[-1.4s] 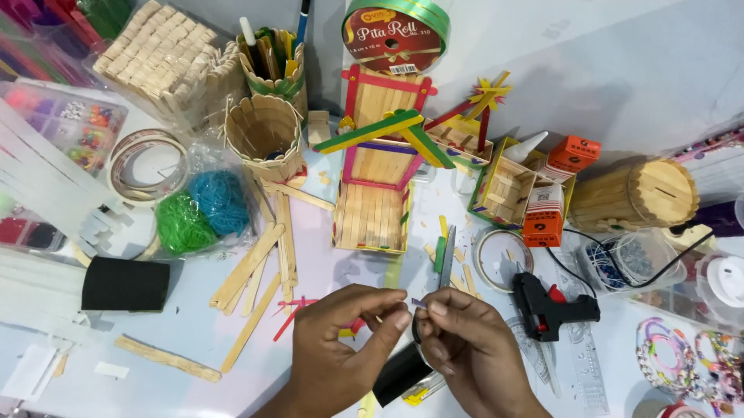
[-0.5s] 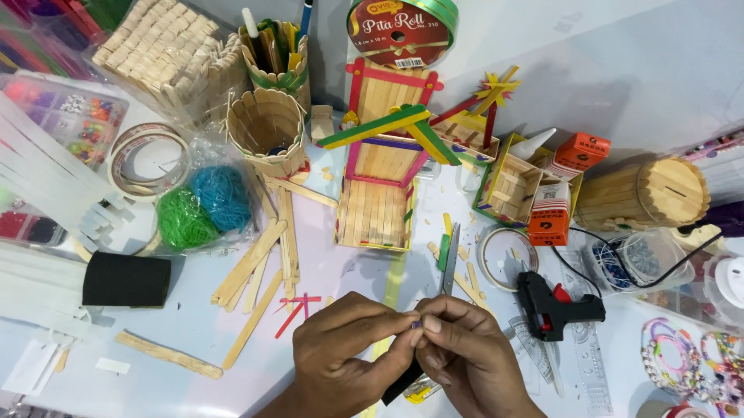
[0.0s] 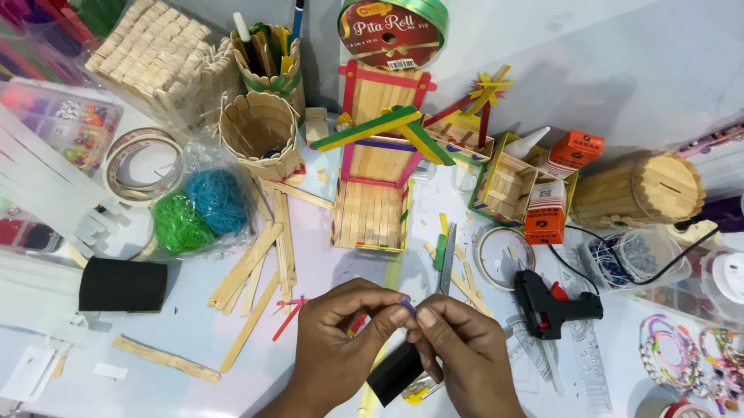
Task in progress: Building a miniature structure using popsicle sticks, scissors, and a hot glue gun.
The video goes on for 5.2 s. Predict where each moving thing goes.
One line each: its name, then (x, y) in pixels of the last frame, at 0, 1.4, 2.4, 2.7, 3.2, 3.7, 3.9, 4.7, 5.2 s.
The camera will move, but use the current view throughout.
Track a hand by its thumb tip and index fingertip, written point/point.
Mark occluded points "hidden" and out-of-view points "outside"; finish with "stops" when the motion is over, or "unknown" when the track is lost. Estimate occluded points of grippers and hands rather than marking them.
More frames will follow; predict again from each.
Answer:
small purple popsicle stick piece: (408, 308) (384, 293) (404, 311) (406, 317) (408, 320) stops
yellow and clear utility knife: (423, 389) (466, 386) (464, 339) (447, 332) stops
left hand: (407, 311)/(406, 301) (381, 293)/(385, 290) (397, 307)/(403, 303) (401, 315)/(410, 311) (404, 320)/(410, 317) (404, 321)/(410, 318) stops
right hand: (423, 310)/(405, 326) (483, 381)/(473, 369) (454, 350)/(440, 324) (423, 346)/(424, 315) (425, 340)/(427, 318) (427, 340)/(431, 316) (427, 338)/(430, 315) (422, 342)/(426, 317) (429, 341)/(432, 315)

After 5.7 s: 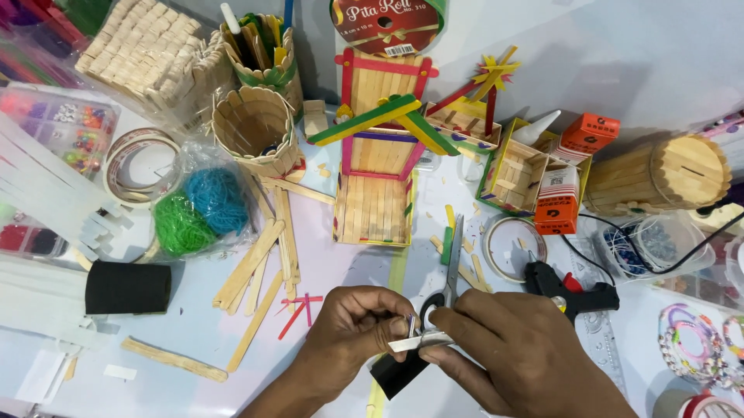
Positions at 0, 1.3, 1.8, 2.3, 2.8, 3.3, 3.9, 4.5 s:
yellow and clear utility knife: (446, 337) (447, 334) (451, 331) (454, 330) (459, 327) (445, 331) (444, 332) (450, 327)
right hand: (425, 351)/(431, 319) (427, 347)/(434, 319) (431, 345)/(438, 314) (432, 342)/(440, 313) (438, 342)/(445, 308) (426, 345)/(430, 314) (422, 346)/(429, 315) (429, 340)/(433, 310)

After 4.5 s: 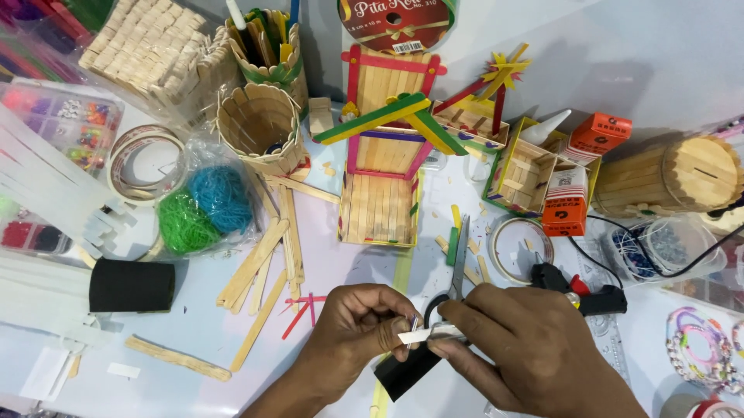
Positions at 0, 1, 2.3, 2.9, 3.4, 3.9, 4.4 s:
small purple popsicle stick piece: (415, 323) (415, 322) (426, 301) (419, 300) (416, 298) (423, 304) (410, 290)
yellow and clear utility knife: (457, 330) (458, 327) (474, 311) (481, 305) (481, 308) (470, 316) (466, 313)
left hand: (413, 325)/(418, 323) (413, 326)/(417, 323) (420, 310)/(421, 299) (421, 314)/(409, 280) (418, 310)/(401, 274) (424, 317)/(410, 284) (412, 305)/(398, 273)
right hand: (436, 342)/(440, 312) (437, 339)/(444, 309) (425, 317)/(425, 304) (440, 301)/(437, 307) (436, 308)/(427, 310) (432, 308)/(430, 312) (432, 312)/(432, 329)

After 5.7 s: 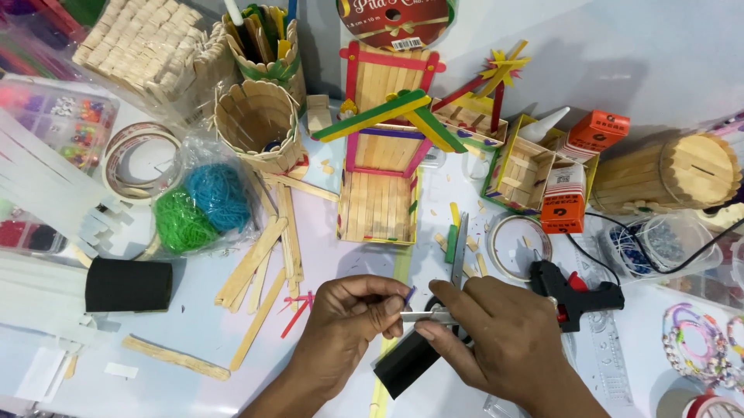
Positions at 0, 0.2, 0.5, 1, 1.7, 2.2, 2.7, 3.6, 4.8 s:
small purple popsicle stick piece: (409, 295) (401, 279) (402, 289) (426, 300) (408, 290) (420, 305) (424, 307) (430, 311) (447, 315)
yellow and clear utility knife: (452, 317) (449, 309) (448, 302) (461, 312) (452, 318) (452, 314) (458, 313) (489, 316) (522, 299)
left hand: (401, 305)/(407, 290) (394, 289)/(405, 267) (394, 287)/(404, 286) (412, 294)/(420, 294) (404, 291)/(413, 293) (407, 314)/(415, 306) (410, 315)/(418, 306) (422, 311)/(421, 318) (425, 322)/(422, 332)
right hand: (422, 322)/(436, 291) (418, 322)/(436, 278) (422, 308)/(438, 276) (412, 317)/(433, 279) (419, 328)/(435, 295) (419, 324)/(436, 287) (424, 324)/(443, 287) (438, 313)/(441, 318) (467, 310)/(461, 303)

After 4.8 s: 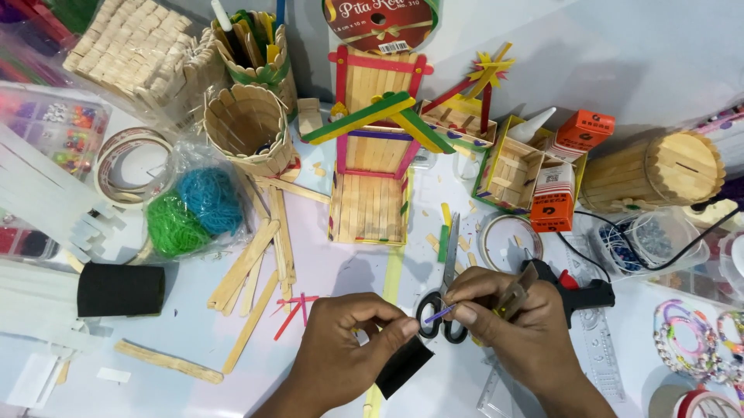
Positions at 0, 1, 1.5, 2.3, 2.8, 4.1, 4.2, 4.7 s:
small purple popsicle stick piece: (438, 315) (416, 311) (409, 298) (404, 290) (414, 306) (423, 311) (423, 311) (421, 320)
yellow and clear utility knife: (511, 297) (474, 320) (501, 314) (450, 313) (450, 318) (455, 318) (456, 318) (487, 302)
left hand: (417, 322)/(414, 332) (406, 317)/(405, 329) (397, 307)/(403, 314) (391, 295)/(399, 308) (400, 308)/(406, 329) (409, 318)/(417, 338) (408, 317)/(418, 339) (410, 318)/(418, 344)
right hand: (457, 309)/(451, 302) (426, 322)/(417, 291) (453, 311)/(447, 309) (423, 324)/(425, 299) (424, 324)/(428, 295) (433, 325)/(440, 291) (433, 323)/(442, 292) (458, 305)/(460, 281)

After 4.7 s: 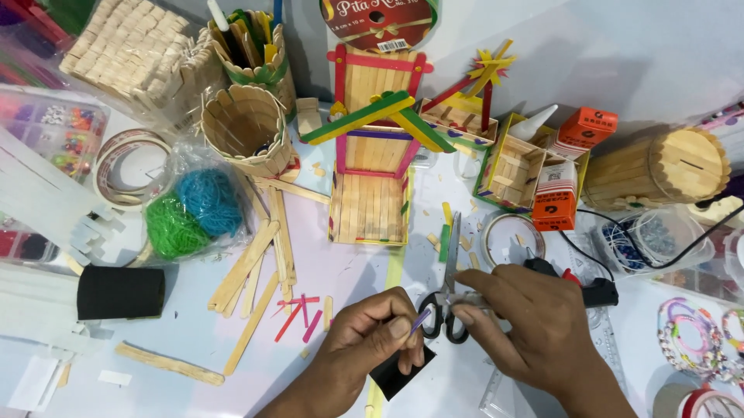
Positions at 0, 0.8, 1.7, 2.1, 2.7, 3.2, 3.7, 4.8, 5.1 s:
small purple popsicle stick piece: (420, 320) (423, 317) (422, 316) (424, 318) (424, 330) (424, 323) (437, 332) (415, 318) (419, 315)
yellow and clear utility knife: (486, 302) (461, 316) (452, 325) (458, 323) (481, 308) (500, 306) (493, 320) (481, 334) (472, 355)
left hand: (408, 319)/(416, 345) (407, 321)/(414, 346) (408, 319)/(418, 341) (406, 320)/(414, 346) (410, 328)/(417, 354) (408, 330)/(415, 340) (425, 337)/(422, 347) (414, 326)/(419, 320) (404, 320)/(421, 325)
right hand: (457, 305)/(459, 281) (435, 324)/(442, 292) (425, 334)/(430, 300) (430, 331)/(436, 296) (461, 313)/(453, 280) (494, 309)/(452, 300) (446, 329)/(436, 323) (421, 336)/(427, 322) (434, 321)/(439, 312)

